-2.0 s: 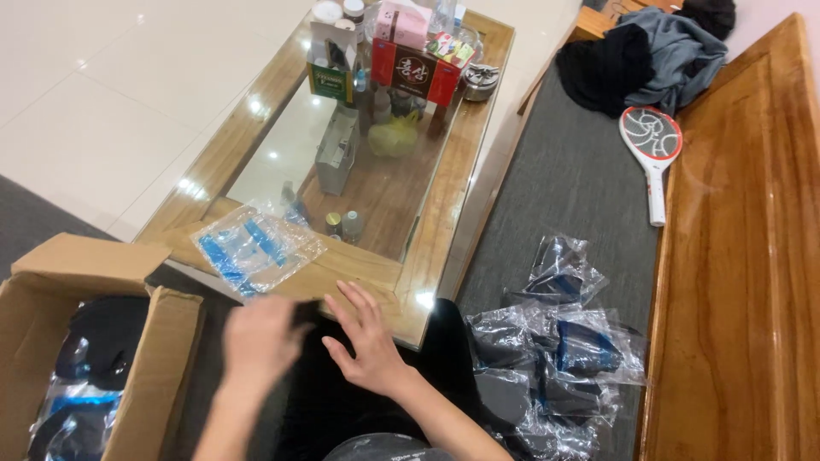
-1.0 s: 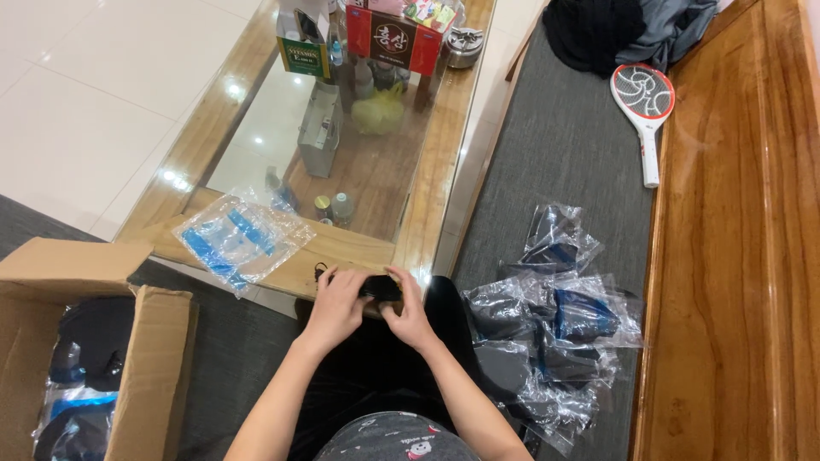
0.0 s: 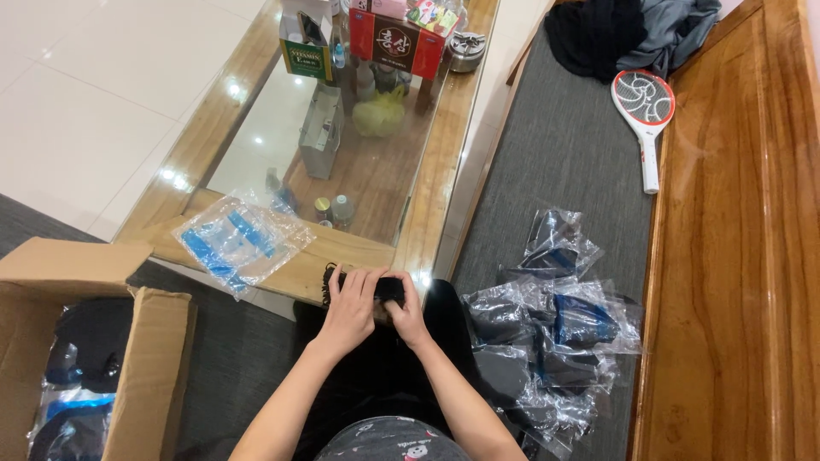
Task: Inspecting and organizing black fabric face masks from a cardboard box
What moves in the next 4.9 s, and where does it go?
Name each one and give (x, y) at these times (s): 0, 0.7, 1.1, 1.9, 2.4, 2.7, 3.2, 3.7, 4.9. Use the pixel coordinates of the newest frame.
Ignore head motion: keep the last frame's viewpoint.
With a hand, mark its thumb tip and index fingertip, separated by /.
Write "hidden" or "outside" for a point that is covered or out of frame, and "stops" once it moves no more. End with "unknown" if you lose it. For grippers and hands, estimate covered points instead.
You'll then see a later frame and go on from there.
stack of black face masks: (377, 287) (359, 274) (352, 278) (352, 282) (350, 281) (351, 280) (329, 285) (330, 281) (337, 281)
black face mask: hidden hidden hidden hidden hidden hidden (378, 270) (398, 261) (415, 257)
left hand: (364, 302)/(385, 268) (379, 292)/(366, 276) (368, 287)/(354, 279) (373, 283)/(347, 280) (377, 281)/(348, 281) (377, 278)/(343, 286) (351, 285)/(331, 277) (348, 285)/(330, 280) (359, 285)/(333, 273)
right hand: (388, 299)/(385, 275) (375, 284)/(381, 266) (369, 291)/(393, 263) (382, 284)/(388, 271) (380, 285)/(381, 280) (377, 288)/(381, 287) (391, 273)/(394, 274) (412, 271)/(430, 251) (383, 284)/(388, 267)

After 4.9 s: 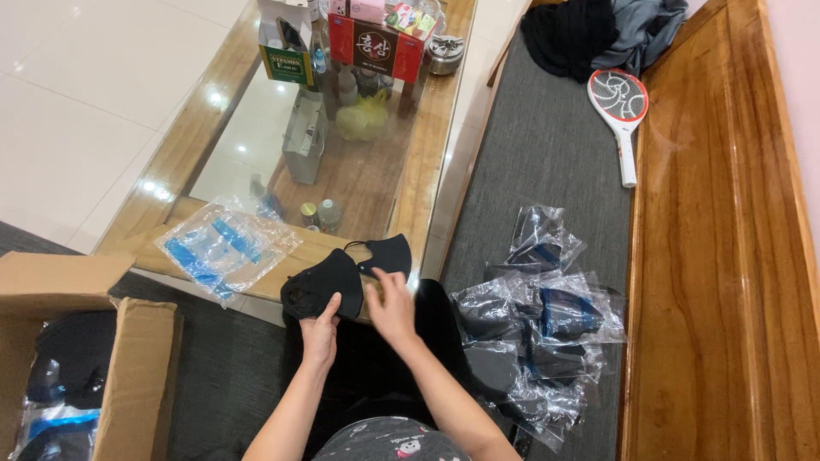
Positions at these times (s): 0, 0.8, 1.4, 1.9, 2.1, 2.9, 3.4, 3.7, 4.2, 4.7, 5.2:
stack of black face masks: (323, 286) (319, 287) (314, 289) (298, 293) (304, 291) (320, 289) (322, 288) (321, 288) (321, 290) (315, 291) (302, 287)
black face mask: hidden hidden (342, 268) (376, 262) (377, 261) (378, 263) (387, 261) (387, 261) (387, 261) (387, 261) hidden
black face mask: hidden hidden hidden hidden hidden hidden hidden hidden hidden (346, 271) (380, 256)
left hand: (345, 288)/(318, 278) (346, 290)/(323, 282) (342, 289)/(325, 283) (312, 299)/(301, 297) (318, 297)/(310, 300) (336, 296)/(323, 292) (342, 292)/(320, 283) (341, 293)/(318, 285) (342, 296)/(320, 284) (341, 291)/(324, 281) (317, 296)/(309, 301)
right hand: (369, 286)/(373, 269) (345, 298)/(353, 288) (360, 283)/(361, 280) (394, 270)/(395, 269) (394, 270)/(400, 263) (395, 270)/(396, 261) (358, 294)/(359, 275) (350, 304)/(361, 276) (352, 297)/(358, 295) (366, 284)/(368, 279) (397, 264)/(401, 262)

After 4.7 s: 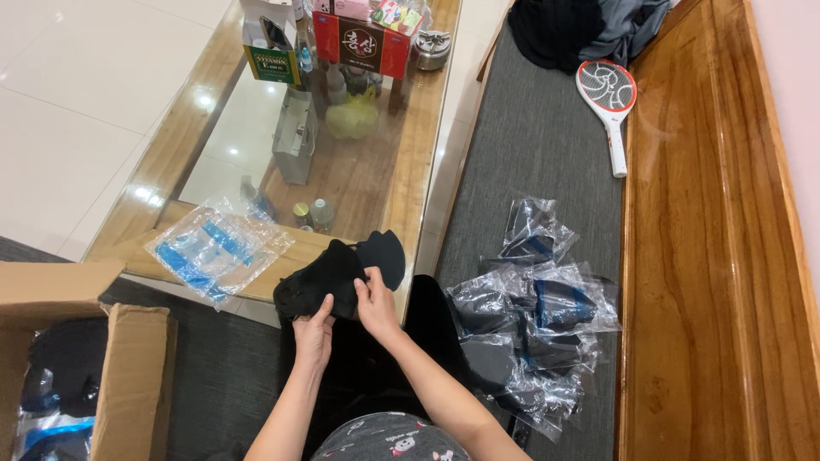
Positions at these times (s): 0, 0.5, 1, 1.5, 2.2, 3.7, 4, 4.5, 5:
stack of black face masks: (307, 289) (294, 286) (311, 282) (311, 287) (311, 286) (291, 290) (297, 290) (299, 289) (308, 287)
black face mask: (338, 268) (373, 252) (374, 252) (371, 257) (374, 256) hidden hidden hidden hidden
left hand: (334, 289)/(316, 279) (310, 294)/(302, 299) (325, 286)/(315, 287) (324, 290)/(314, 287) (332, 293)/(311, 284) (304, 297)/(296, 306) (309, 293)/(296, 312) (314, 291)/(294, 310) (323, 294)/(304, 291)
right hand: (359, 280)/(360, 275) (390, 260)/(394, 258) (390, 261)/(394, 259) (385, 271)/(390, 257) (349, 295)/(351, 277) (385, 268)/(389, 266) (383, 268)/(393, 258) (385, 269)/(390, 259) (384, 272)/(383, 263)

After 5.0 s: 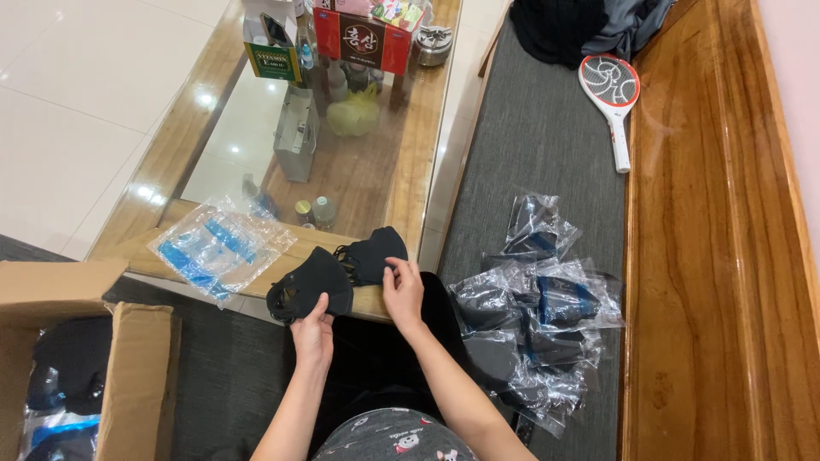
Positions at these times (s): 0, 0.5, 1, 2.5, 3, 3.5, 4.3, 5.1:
stack of black face masks: (311, 286) (316, 285) (315, 287) (307, 286) (308, 286) (308, 287) (309, 292) (308, 323)
left hand: (326, 292)/(308, 290) (335, 289)/(317, 283) (335, 290)/(318, 285) (320, 293)/(305, 288) (323, 292)/(306, 285) (323, 292)/(306, 284) (325, 297)/(308, 295) (327, 325)/(318, 324)
right hand: (387, 270)/(386, 261) (347, 301)/(356, 274) (343, 297)/(346, 284) (391, 268)/(403, 254) (376, 274)/(384, 257) (379, 275)/(385, 258) (360, 295)/(361, 275) (340, 334)/(341, 306)

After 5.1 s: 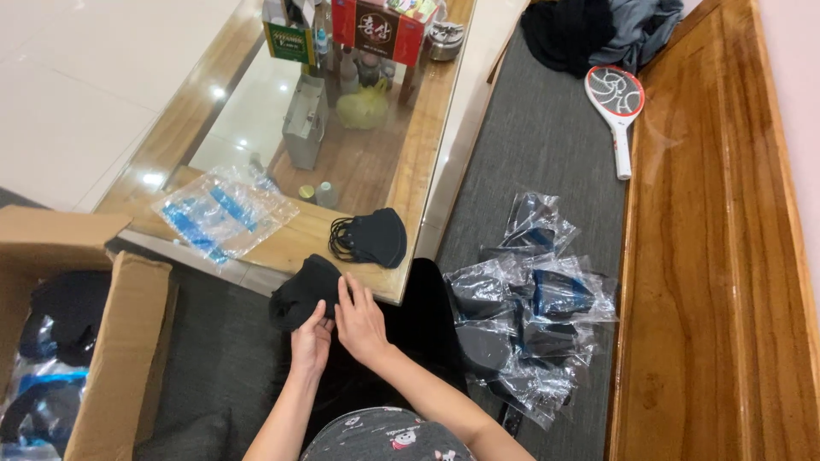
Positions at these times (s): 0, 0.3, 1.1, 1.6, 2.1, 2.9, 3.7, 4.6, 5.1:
right hand: (337, 304)/(340, 276) (341, 307)/(346, 287) (338, 301)/(346, 278) (335, 297)/(338, 282) (342, 294)/(344, 288) (389, 243)/(396, 235) (388, 246)/(392, 234) (333, 298)/(338, 273) (338, 291)/(340, 288)

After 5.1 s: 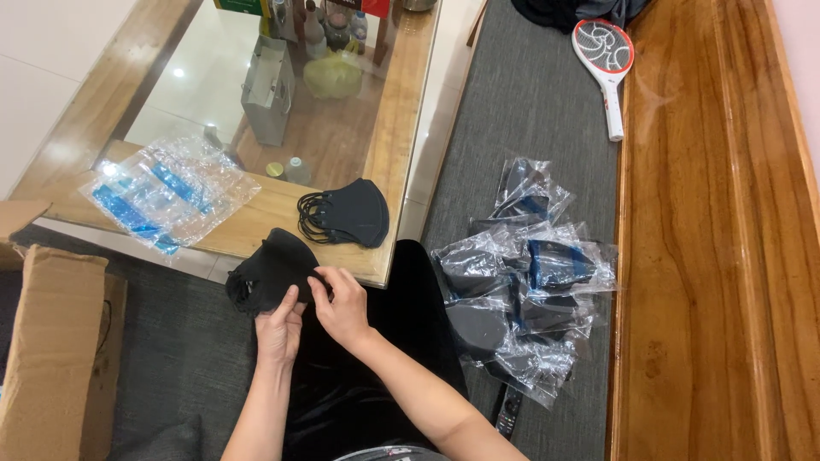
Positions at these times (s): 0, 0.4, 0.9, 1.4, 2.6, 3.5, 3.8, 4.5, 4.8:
black face mask: (290, 260) (271, 262) (343, 205) (339, 197) (346, 203) stops
black face mask: hidden hidden hidden hidden hidden hidden hidden (282, 260) (335, 213)
right hand: (312, 279)/(314, 275) (316, 266)/(316, 261) (372, 223)/(377, 220) (351, 227)/(354, 202) (353, 229)/(359, 204) (299, 287)/(307, 252) (302, 285)/(307, 253) (309, 269)/(310, 268) (359, 226)/(364, 223)

